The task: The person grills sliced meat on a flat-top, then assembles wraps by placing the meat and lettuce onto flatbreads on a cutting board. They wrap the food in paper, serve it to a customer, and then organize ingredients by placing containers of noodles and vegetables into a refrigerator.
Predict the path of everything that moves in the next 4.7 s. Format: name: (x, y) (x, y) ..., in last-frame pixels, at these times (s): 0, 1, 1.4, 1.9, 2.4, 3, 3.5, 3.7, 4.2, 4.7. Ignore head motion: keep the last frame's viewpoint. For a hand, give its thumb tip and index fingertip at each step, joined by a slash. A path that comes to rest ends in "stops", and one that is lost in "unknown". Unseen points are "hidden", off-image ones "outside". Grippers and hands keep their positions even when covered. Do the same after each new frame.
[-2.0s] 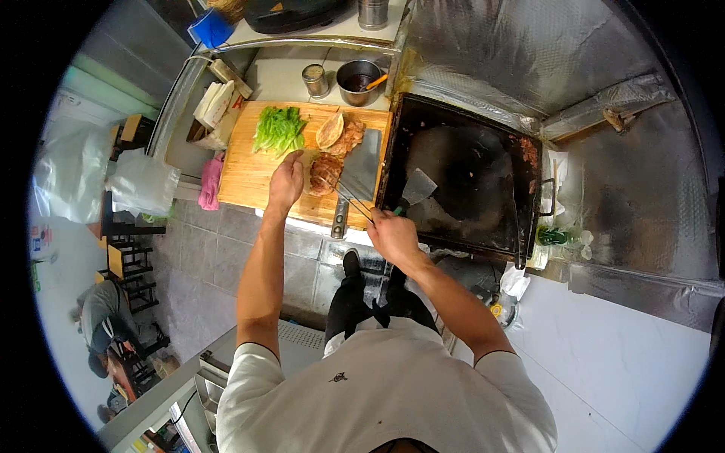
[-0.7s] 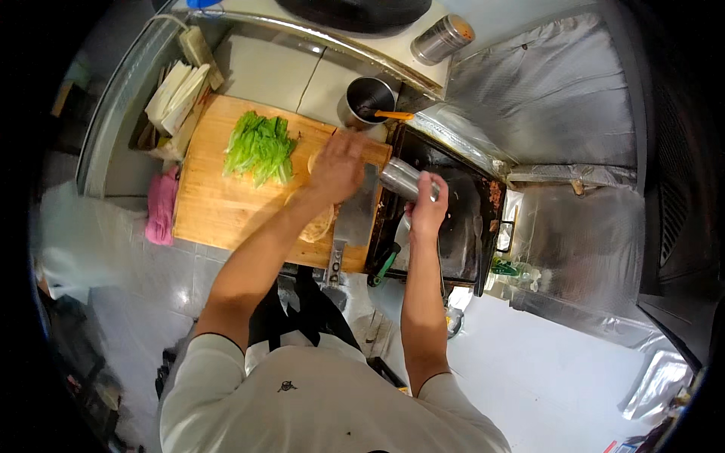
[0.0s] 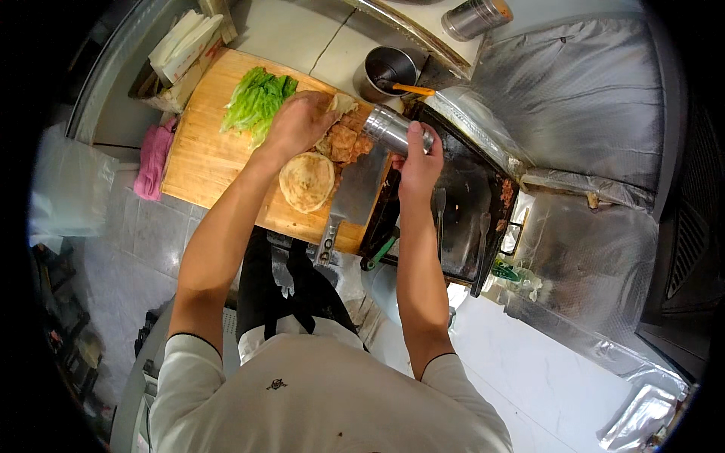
steel seasoning shaker: (393, 131) (397, 138) (385, 165) (359, 170) (358, 190) (354, 199) (353, 193) (359, 155) (337, 60) (339, 61)
metal tongs: (441, 221) (441, 221) (441, 221) (441, 221) (441, 221) (441, 221) (441, 221) (441, 221) (440, 233) (291, 166)
left hand: (333, 113)/(327, 96) (341, 161)/(349, 119) (310, 161)/(310, 119) (287, 161)/(280, 155) (293, 162)/(282, 156) (296, 165)/(283, 160) (327, 190)/(321, 156) (359, 159)/(354, 112) (340, 48)/(331, 29) (236, 118)/(237, 112)
right hand: (413, 126)/(420, 127) (408, 130)/(426, 129) (398, 161)/(402, 156) (375, 164)/(385, 160) (373, 182)/(389, 174) (364, 196)/(382, 181) (378, 187)/(364, 190) (409, 195)/(406, 187) (427, 258)/(423, 264) (299, 206)/(311, 202)

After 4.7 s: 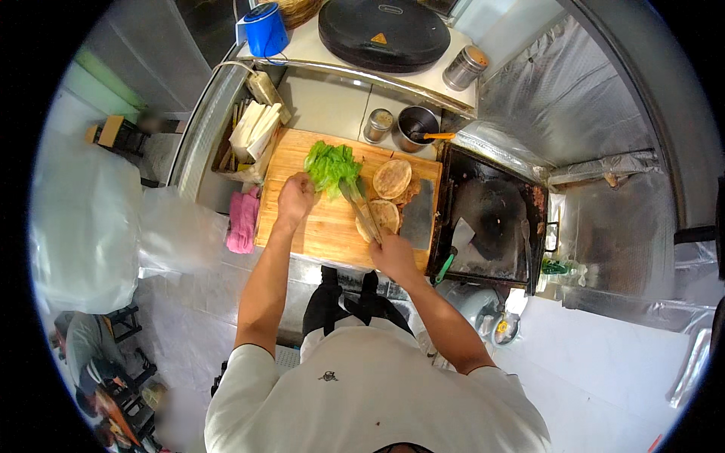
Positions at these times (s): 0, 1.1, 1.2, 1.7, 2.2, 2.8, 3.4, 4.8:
metal tongs: (364, 213) (409, 254) (409, 257) (380, 236) (373, 247) (444, 267) (409, 268) (402, 214)
green lettuce leaf: (346, 176) (372, 193) (372, 196) (361, 191) (337, 197) (430, 209) (382, 202) (375, 199)
bunch of lettuce leaves: (328, 165) (328, 165) (328, 165) (328, 165) (328, 165) (328, 165) (328, 165) (345, 165)
left hand: (311, 182)/(309, 177) (362, 200)/(364, 200) (357, 202)/(359, 203) (322, 198)/(325, 200) (332, 202)/(335, 201) (394, 220)/(395, 212) (384, 243)/(383, 229) (341, 171)/(344, 167)
right hand: (376, 242)/(383, 239) (412, 284)/(408, 286) (411, 282)/(405, 285) (386, 264)/(388, 261) (388, 280)/(386, 278) (442, 300)/(435, 298) (419, 292)/(415, 294) (417, 257)/(414, 255)

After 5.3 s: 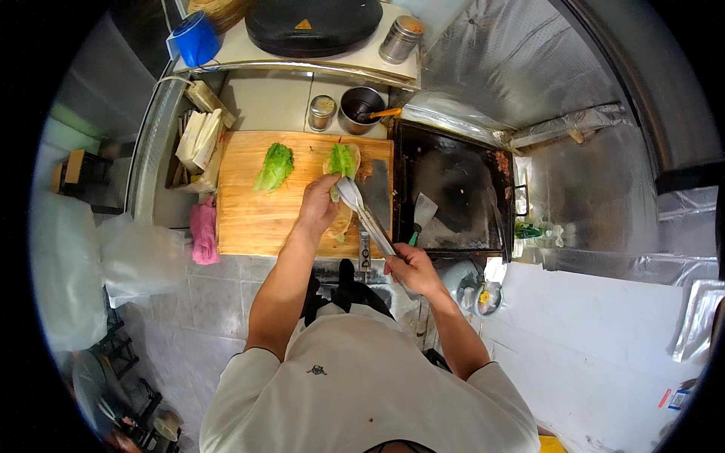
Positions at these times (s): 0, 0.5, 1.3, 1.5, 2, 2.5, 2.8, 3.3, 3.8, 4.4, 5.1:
metal tongs: (370, 226) (405, 222) (393, 212) (393, 211) (448, 217) (464, 227) (464, 227) (464, 227) (464, 227) (464, 227) (442, 214)
white paper bag: hidden hidden hidden hidden hidden hidden (216, 128) (367, 221) (361, 267) (378, 269) (305, 265)
green lettuce leaf: (342, 162) (379, 158) (356, 157) stops
left hand: (335, 172)/(341, 172) (349, 159)/(341, 145) (347, 164)/(338, 135) (345, 169)/(337, 146) (345, 169)/(345, 157) (216, 148)/(209, 131) (200, 147)/(199, 136) (346, 250)/(346, 234) (349, 256)/(355, 251) (354, 248)/(358, 253) (275, 247)/(284, 248)
right hand: (390, 257)/(385, 257) (404, 242)/(396, 244) (384, 236)/(382, 247) (376, 227)/(374, 237) (425, 238)/(428, 240) (437, 236)/(453, 228) (438, 230)/(448, 220) (379, 220)/(372, 219) (384, 269)/(371, 269) (397, 258)/(386, 257) (434, 244)/(436, 246)

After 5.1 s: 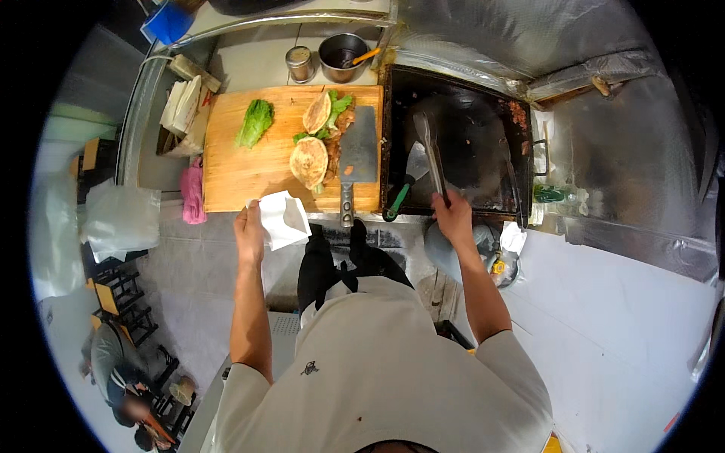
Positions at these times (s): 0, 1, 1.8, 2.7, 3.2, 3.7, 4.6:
metal tongs: (433, 161) (374, 205) (321, 197) (310, 180) (308, 203) (319, 209) (410, 167)
meat-filled flatbread: (310, 162) (310, 162) (309, 165) (316, 138) (312, 148) (298, 153) (298, 153)
white paper bag: (283, 220) (310, 204) (256, 179) (273, 163) (278, 170) (252, 179) (252, 179)
green lettuce leaf: (308, 137) (308, 137) (302, 138) (308, 110) (314, 128) (302, 134) (302, 134)
left hand: (254, 202)/(265, 203) (317, 177)/(319, 166) (249, 163)/(261, 164) (281, 142)/(301, 133) (291, 144)/(290, 147) (202, 121)/(206, 132) (177, 102)/(169, 93)
right hand: (432, 199)/(435, 203) (393, 229)/(392, 238) (370, 227)/(371, 232) (389, 209)/(391, 214) (367, 216)/(365, 225) (371, 221)/(372, 230) (415, 184)/(428, 168)

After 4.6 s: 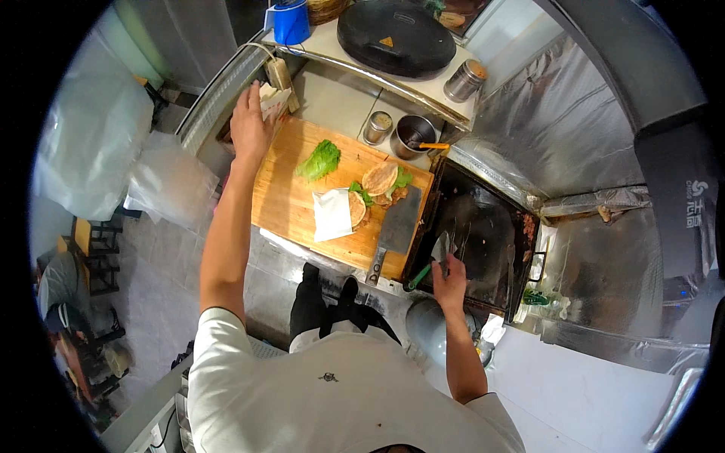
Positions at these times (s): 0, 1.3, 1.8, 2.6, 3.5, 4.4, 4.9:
metal tongs: (449, 243) (449, 243) (449, 243) (449, 243) (463, 249) (424, 247) (409, 222)
white paper bag: hidden (265, 102) (374, 150) (387, 251) (344, 214) (367, 209) (334, 164)
left hand: (266, 107)/(262, 93) (276, 119)/(274, 115) (359, 202)/(368, 195) (381, 228)/(378, 237) (339, 183)/(339, 197) (382, 189)/(386, 185) (319, 141)/(323, 154)
right hand: (436, 264)/(449, 254) (419, 267)/(422, 260) (427, 247)/(411, 245) (406, 256)/(403, 258) (448, 273)/(453, 277) (422, 262)/(413, 270) (410, 249)/(408, 258)

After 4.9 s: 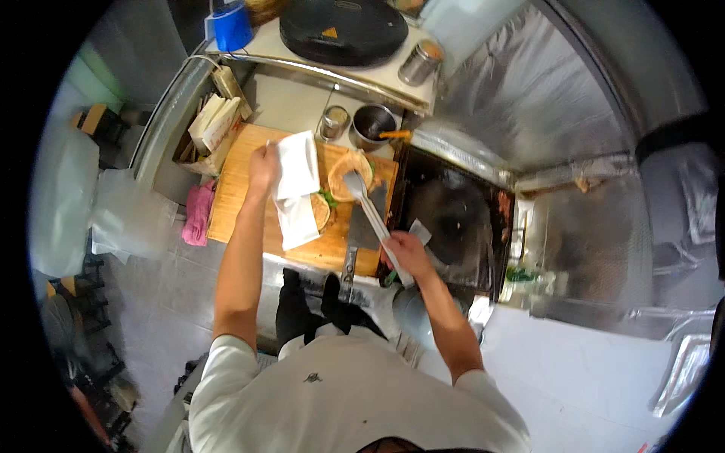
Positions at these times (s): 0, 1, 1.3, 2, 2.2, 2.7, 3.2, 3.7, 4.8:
steel seasoning shaker: (333, 123) (333, 123) (333, 123) (333, 123) (333, 123) (333, 123) (333, 123) (332, 125) (402, 116)
metal tongs: (375, 222) (359, 244) (435, 228) (428, 250) (428, 250) (428, 250) (428, 250) hidden hidden
meat-filled flatbread: (319, 211) hidden hidden (321, 209) (320, 206) (332, 193) (339, 161) (272, 196) (381, 205)
meat-filled flatbread: (350, 177) (334, 190) (313, 193) (284, 207) (290, 208) (293, 185) (301, 163) (229, 193) (346, 180)
white paper bag: (298, 222) hidden hidden (303, 225) (304, 228) (310, 226) (321, 203) (267, 233) (359, 231)
white paper bag: (296, 165) (314, 207) (299, 220) (270, 229) (277, 231) (287, 223) (302, 204) (242, 233) (331, 217)
green lettuce leaf: (327, 198) hidden hidden (326, 192) (328, 190) (331, 165) (341, 138) (268, 176) (378, 176)
green lettuce leaf: (373, 172) (330, 186) (304, 190) (280, 201) (291, 201) (278, 177) (288, 159) (217, 192) (331, 172)
left hand: (278, 144)/(284, 156) (302, 179)/(323, 174) (286, 183)/(309, 174) (261, 204)/(275, 198) (268, 206)/(281, 203) (267, 184)/(287, 167) (266, 164)/(286, 143) (223, 193)/(238, 171) (326, 175)/(346, 161)
right hand: (383, 245)/(382, 254) (390, 272)/(394, 282) (437, 255)/(434, 263) (316, 233)/(311, 238) (316, 228)/(313, 229) (332, 217)/(345, 205) (296, 223)/(342, 167) (336, 126)/(333, 109) (369, 136)/(386, 116)

